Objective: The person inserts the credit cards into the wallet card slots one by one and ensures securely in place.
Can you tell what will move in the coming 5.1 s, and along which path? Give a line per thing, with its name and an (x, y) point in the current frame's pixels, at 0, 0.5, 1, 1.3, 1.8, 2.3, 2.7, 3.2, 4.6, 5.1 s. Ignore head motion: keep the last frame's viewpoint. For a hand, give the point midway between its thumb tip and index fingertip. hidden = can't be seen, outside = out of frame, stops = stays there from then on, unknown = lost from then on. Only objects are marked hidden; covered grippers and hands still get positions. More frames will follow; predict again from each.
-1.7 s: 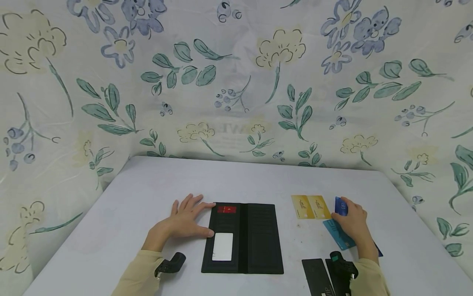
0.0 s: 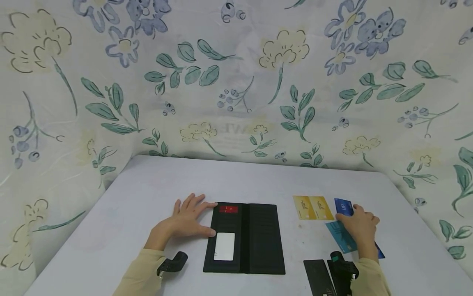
blue VIP card: (344, 210) (343, 210) (344, 207) (351, 204) (339, 201) (336, 198) (331, 199) (321, 195) (278, 195) (261, 195)
right hand: (333, 209) (333, 209) (337, 205) (342, 203) (332, 195) (327, 192) (321, 191) (311, 188) (268, 187) (250, 187)

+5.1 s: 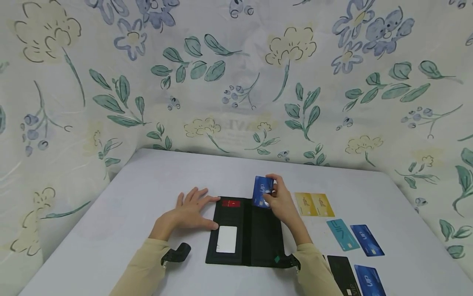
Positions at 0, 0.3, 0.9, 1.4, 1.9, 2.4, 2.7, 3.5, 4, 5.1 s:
blue VIP card: (263, 192) (256, 192) (243, 189) (235, 192) (231, 197) stops
right hand: (253, 183) (246, 184) (234, 181) (226, 184) (222, 188) (225, 188) (225, 188) (226, 190) stops

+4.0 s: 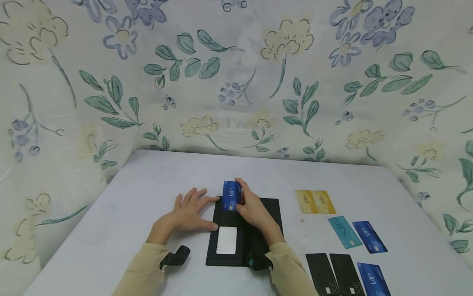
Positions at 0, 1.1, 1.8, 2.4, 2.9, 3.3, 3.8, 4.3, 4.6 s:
blue VIP card: (232, 196) (232, 197) (231, 199) (229, 205) (229, 206) stops
right hand: (224, 190) (224, 193) (223, 196) (222, 203) (223, 205) stops

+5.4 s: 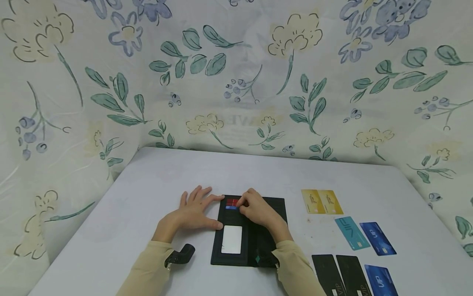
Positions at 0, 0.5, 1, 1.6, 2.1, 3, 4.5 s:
right hand: (227, 207) (226, 207) (226, 207) (226, 208) (227, 209) (228, 206) (287, 180)

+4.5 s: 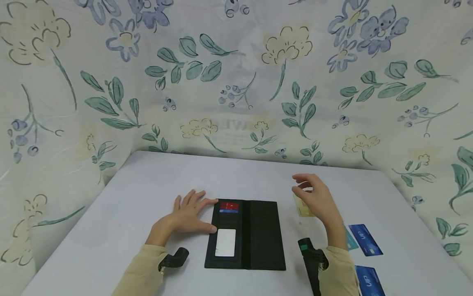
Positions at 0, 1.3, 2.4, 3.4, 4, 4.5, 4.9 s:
right hand: (280, 182) (346, 200) (350, 221) (345, 228) stops

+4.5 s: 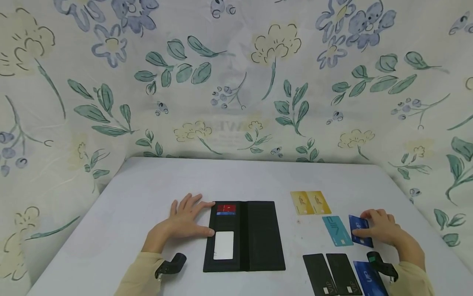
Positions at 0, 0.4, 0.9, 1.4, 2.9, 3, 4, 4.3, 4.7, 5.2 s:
blue VIP card: (361, 231) (361, 232) (361, 230) (362, 228) hidden (369, 222) (371, 211) stops

